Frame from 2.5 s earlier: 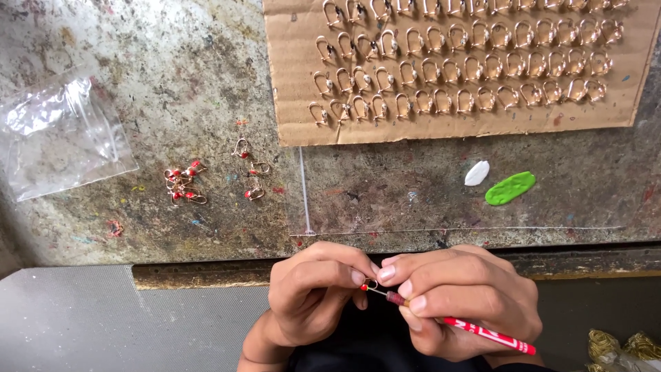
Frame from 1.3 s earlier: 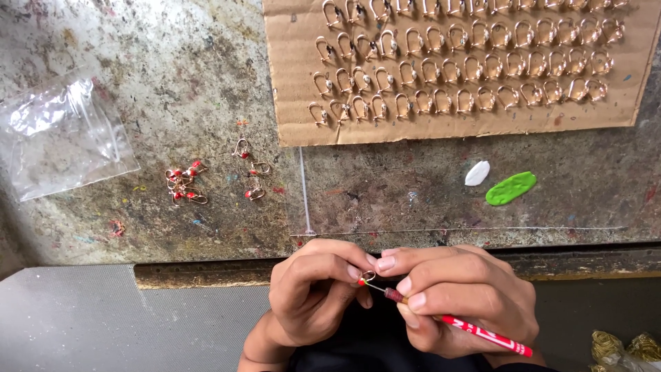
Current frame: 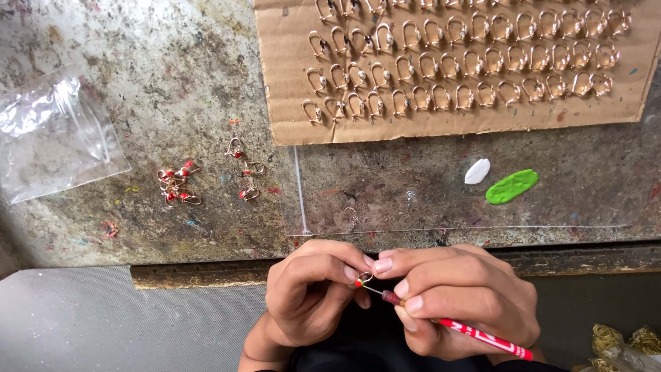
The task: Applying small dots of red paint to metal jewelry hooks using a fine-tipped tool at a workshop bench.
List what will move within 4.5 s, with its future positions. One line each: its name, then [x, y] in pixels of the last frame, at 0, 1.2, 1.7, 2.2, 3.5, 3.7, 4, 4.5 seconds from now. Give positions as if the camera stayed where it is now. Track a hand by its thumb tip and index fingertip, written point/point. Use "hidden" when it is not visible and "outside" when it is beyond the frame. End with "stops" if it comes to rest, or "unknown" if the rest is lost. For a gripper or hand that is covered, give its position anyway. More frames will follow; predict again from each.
red and white needle-tipped painting tool: [448, 322] [451, 324] [539, 339] outside [430, 335] [427, 329] [423, 325] [415, 323]
small gold jewelry hook with red ornament: [362, 279] [365, 284] [361, 284] [356, 282] [352, 292] [352, 291] [352, 288] [348, 285]
left hand: [353, 273]/[348, 276] [356, 275]/[351, 279] [358, 292]/[351, 285] [362, 277]/[346, 288] [343, 287]/[346, 285] [342, 283]/[346, 283] [339, 280]/[344, 279] [338, 276]/[342, 277]
right hand: [408, 315]/[415, 304] [410, 318]/[418, 306] [505, 325]/[505, 319] outside [385, 317]/[393, 318] [382, 305]/[390, 314] [381, 306]/[389, 309] [374, 304]/[383, 303]

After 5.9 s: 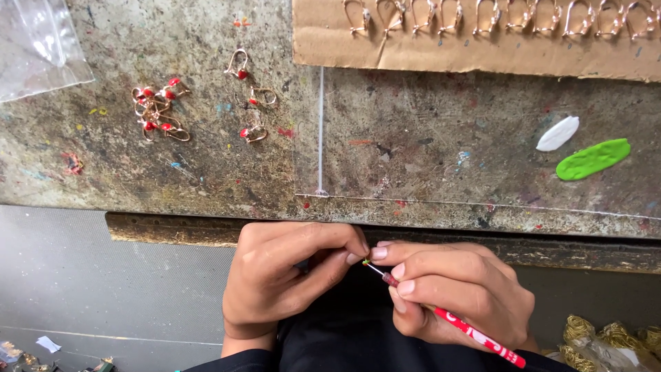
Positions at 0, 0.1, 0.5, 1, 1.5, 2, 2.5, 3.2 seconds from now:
red and white needle-tipped painting tool: [445, 314] [446, 314] [446, 313] [446, 311] [445, 311] [447, 313] [447, 312] [458, 319]
right hand: [394, 285]/[405, 284] [393, 285]/[405, 284] [394, 283]/[404, 283] [393, 284]/[407, 284] [394, 283]/[406, 284] [397, 284]/[407, 284] [397, 286]/[409, 285] [410, 299]/[419, 291]

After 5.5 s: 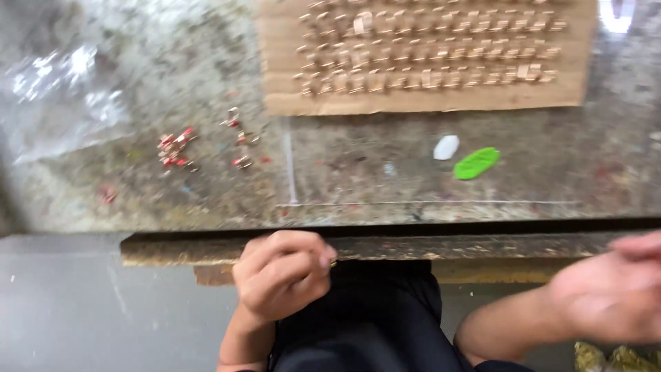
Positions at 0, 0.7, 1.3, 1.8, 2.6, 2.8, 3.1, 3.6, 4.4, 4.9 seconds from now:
red and white needle-tipped painting tool: hidden [410, 284] outside outside [564, 231] [536, 203] [523, 200] [521, 199] [394, 279] [386, 274]
small gold jewelry hook with red ornament: [332, 262] [334, 248] [313, 260] [273, 254] [320, 257] [321, 256] [321, 253] [322, 255] [319, 246] [315, 242]
left hand: [324, 254]/[319, 261] [329, 246]/[322, 248] [311, 255]/[307, 259] [269, 250]/[270, 248] [317, 249]/[309, 254] [315, 246]/[309, 249] [316, 244]/[309, 246] [319, 244]/[311, 245] [310, 242]/[308, 238] [306, 238]/[303, 233]
right hand: [617, 312]/[602, 283] [369, 268]/[378, 265] outside outside [524, 197]/[535, 200] [493, 173]/[496, 174] [479, 170]/[486, 173] [477, 165]/[484, 172] [351, 267]/[363, 263] [344, 263]/[354, 260]

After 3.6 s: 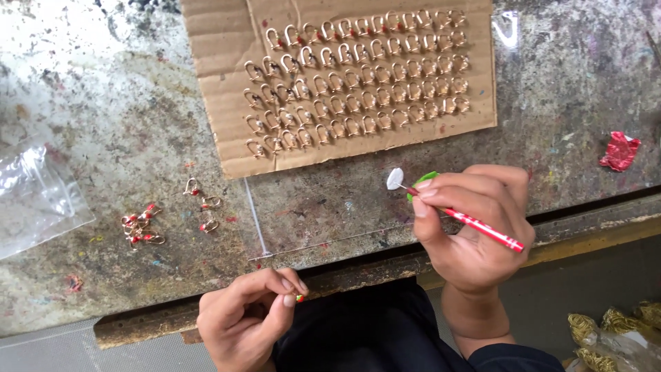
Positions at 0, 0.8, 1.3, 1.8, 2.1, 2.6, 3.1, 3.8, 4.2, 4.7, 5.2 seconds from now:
red and white needle-tipped painting tool: [461, 217] [367, 311] [360, 307] [359, 308] [360, 308] [453, 269] [453, 210] [362, 314] [357, 309] stops
small gold jewelry hook with red ornament: [299, 298] [295, 291] [290, 288] [290, 289] [291, 290] [297, 302] [297, 306] [291, 292] [286, 293] stops
left hand: [295, 288]/[288, 290] [285, 289]/[283, 285] [281, 286]/[278, 281] [280, 287]/[279, 282] [280, 287]/[279, 282] [289, 293]/[285, 297] [291, 297]/[285, 301] [281, 292]/[279, 287] [274, 292]/[273, 287] stops
right hand: [419, 193]/[427, 198] [327, 307]/[337, 301] [320, 303]/[328, 300] [321, 302]/[329, 300] [323, 307]/[330, 300] [407, 241]/[422, 244] [409, 185]/[424, 189] [325, 313]/[336, 304] [322, 308]/[327, 300] stops

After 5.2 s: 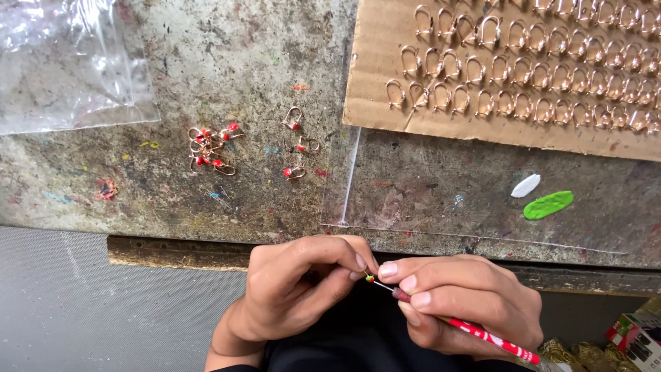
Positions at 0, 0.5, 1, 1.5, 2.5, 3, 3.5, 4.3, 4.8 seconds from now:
red and white needle-tipped painting tool: [456, 322] [456, 323] [466, 329] [660, 290] [596, 332] [470, 329] [461, 326] [462, 326] [470, 331]
small gold jewelry hook with red ornament: [370, 277] [369, 278] [369, 276] [376, 279] [380, 264] stops
left hand: [355, 268]/[356, 263] [354, 270]/[355, 264] [355, 269]/[357, 263] [370, 274]/[365, 274] [382, 264]/[362, 274] [384, 264]/[359, 278] stops
right hand: [402, 305]/[418, 302] [402, 308]/[417, 303] [416, 312]/[430, 307] [611, 248]/[629, 256] [560, 312]/[543, 298] [414, 297]/[436, 301] [406, 294]/[429, 300] [404, 296]/[432, 300] [417, 306]/[439, 305]

